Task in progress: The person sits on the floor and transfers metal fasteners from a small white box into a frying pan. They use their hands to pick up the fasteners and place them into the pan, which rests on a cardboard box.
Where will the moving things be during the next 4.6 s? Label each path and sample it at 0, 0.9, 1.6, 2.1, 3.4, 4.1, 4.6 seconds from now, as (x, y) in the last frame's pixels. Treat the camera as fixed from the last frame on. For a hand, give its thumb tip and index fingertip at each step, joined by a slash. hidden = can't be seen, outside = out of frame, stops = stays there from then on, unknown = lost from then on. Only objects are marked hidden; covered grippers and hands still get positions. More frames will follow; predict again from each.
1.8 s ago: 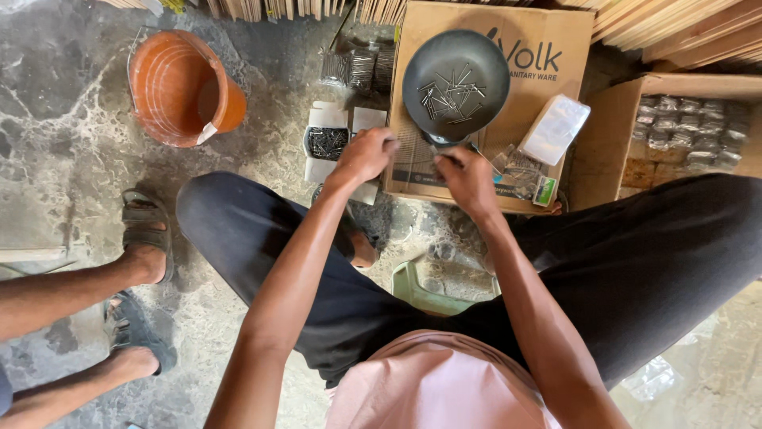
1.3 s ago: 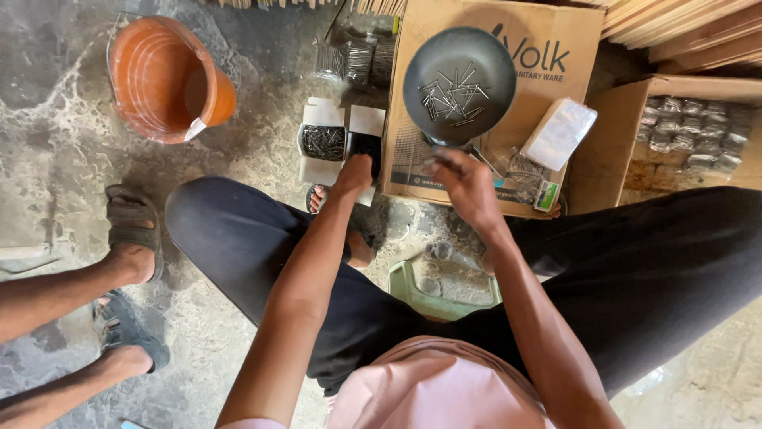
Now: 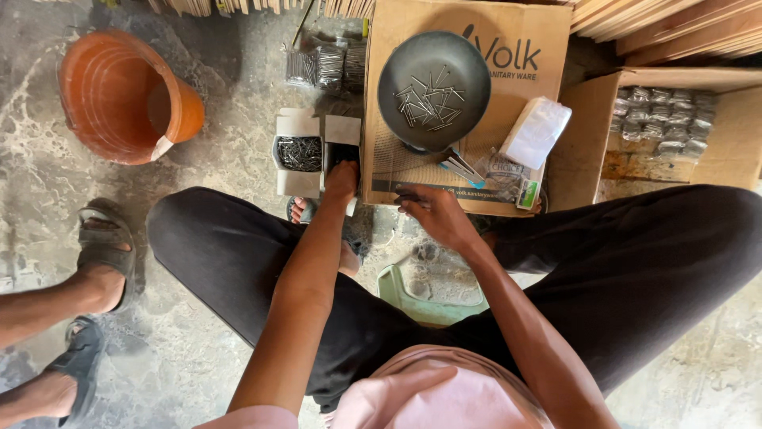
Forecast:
left hand: (347, 181)/(353, 178) (352, 177)/(355, 177) (353, 173)/(352, 166) (403, 190)/(407, 189) (350, 173)/(349, 162) (359, 171)/(365, 171) (358, 159)/(359, 172)

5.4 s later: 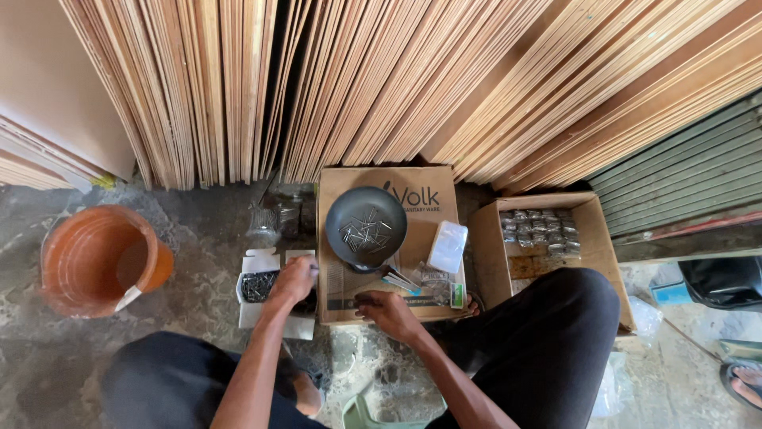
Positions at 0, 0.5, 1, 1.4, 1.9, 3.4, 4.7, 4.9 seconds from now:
small bunch of metal nails: (314, 268) (372, 278) (376, 257) hidden hidden hidden hidden hidden
left hand: (312, 276)/(320, 273) (376, 274)/(378, 268) (306, 278)/(307, 285) (304, 282)/(307, 277) (310, 294)/(315, 297) (304, 296)/(308, 297) (310, 289)/(311, 284) (320, 293)/(323, 287)
right hand: (358, 308)/(355, 301) (363, 287)/(362, 285) (373, 270)/(377, 256) (360, 314)/(357, 305) (371, 322)/(368, 312) (376, 333)/(374, 322) (362, 320)/(360, 314) (353, 311)/(355, 292)

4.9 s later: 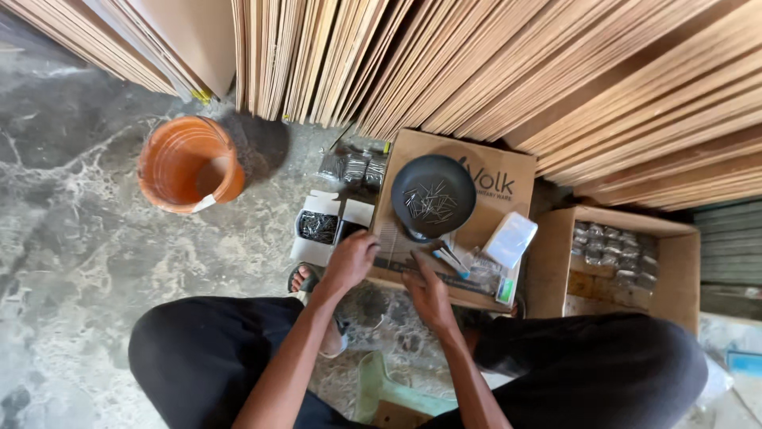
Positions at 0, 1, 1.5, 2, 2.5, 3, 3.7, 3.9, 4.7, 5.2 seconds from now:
small bunch of metal nails: hidden hidden hidden hidden hidden (409, 241) (444, 232) hidden hidden hidden
left hand: (377, 250)/(381, 245) (355, 257)/(363, 236) (370, 245)/(370, 249) (362, 244)/(365, 250) (362, 242)/(362, 231) (405, 244)/(412, 244) (366, 252)/(369, 247) (360, 251)/(363, 248) (358, 267)/(368, 244) (365, 248)/(369, 252)
right hand: (404, 277)/(410, 259) (403, 286)/(402, 280) (408, 302)/(406, 289) (400, 295)/(402, 283) (402, 295)/(399, 285) (413, 264)/(425, 244) (432, 255)/(455, 227) (414, 268)/(419, 261) (400, 290)/(397, 276) (394, 281)/(392, 256)

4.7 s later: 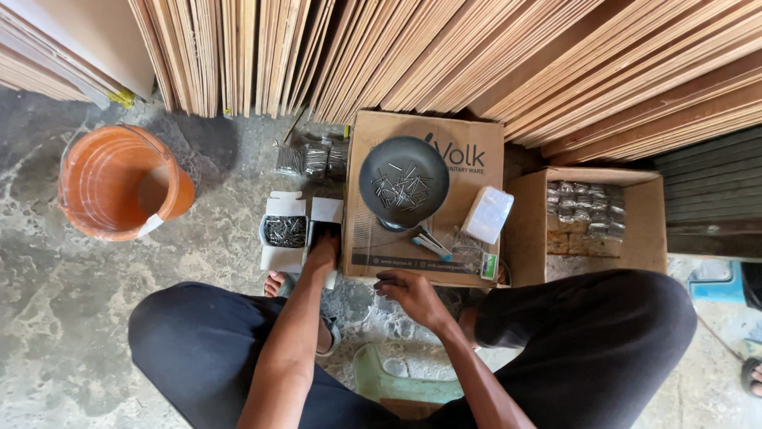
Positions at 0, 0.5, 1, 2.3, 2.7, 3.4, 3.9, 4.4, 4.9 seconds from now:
small bunch of metal nails: hidden hidden hidden hidden (380, 243) (422, 217) hidden hidden hidden
left hand: (334, 262)/(340, 235) (338, 242)/(343, 245) (333, 242)/(337, 246) (329, 234)/(326, 224) (378, 245)/(384, 240) (336, 246)/(337, 244) (334, 244)/(338, 236) (337, 247)/(341, 249) (335, 243)/(339, 247)
right hand: (383, 290)/(377, 275) (375, 282)/(368, 256) (385, 282)/(374, 260) (387, 271)/(381, 260) (382, 267)/(386, 240) (411, 226)/(427, 201) (391, 272)/(383, 261) stops

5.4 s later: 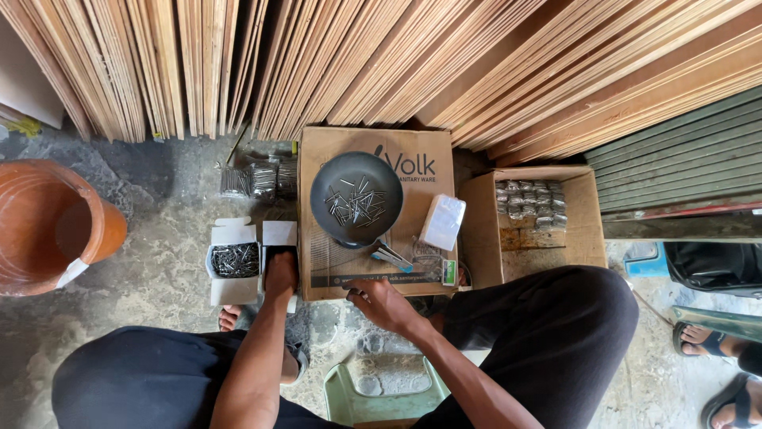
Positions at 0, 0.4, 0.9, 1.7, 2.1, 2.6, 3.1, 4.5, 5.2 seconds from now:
small bunch of metal nails: hidden hidden (284, 257) (375, 269) (388, 245) hidden hidden hidden hidden
left hand: (289, 266)/(294, 271) (291, 262)/(293, 262) (281, 262)/(282, 251) (339, 284)/(341, 285) (283, 273)/(286, 268) (292, 275)/(299, 260) (287, 273)/(291, 272) (283, 267)/(290, 273) (275, 250)/(273, 249)
right hand: (353, 297)/(344, 289) (354, 298)/(348, 291) (356, 298)/(352, 292) (372, 278)/(370, 276) (378, 263)/(394, 231) (364, 289)/(356, 281) (364, 289)/(357, 282) (360, 288)/(353, 283) (357, 295)/(351, 284)

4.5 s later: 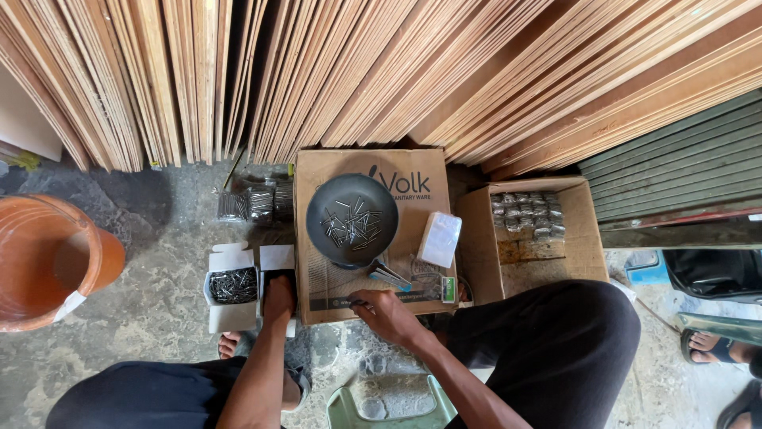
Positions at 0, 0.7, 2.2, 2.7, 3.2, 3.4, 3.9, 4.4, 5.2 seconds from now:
left hand: (280, 287)/(287, 293) (270, 271)/(269, 271) (292, 307)/(292, 305) (282, 298)/(288, 297) (286, 301)/(291, 297) (285, 300)/(290, 299) (283, 298)/(287, 298) (282, 295)/(288, 295) (298, 296)/(301, 279)
right hand: (355, 307)/(348, 302) (352, 314)/(346, 304) (360, 318)/(355, 312) (357, 317)/(350, 313) (359, 318)/(354, 315) (357, 321)/(354, 317) (355, 327)/(352, 323) (359, 319)/(355, 317) (329, 304)/(325, 311)

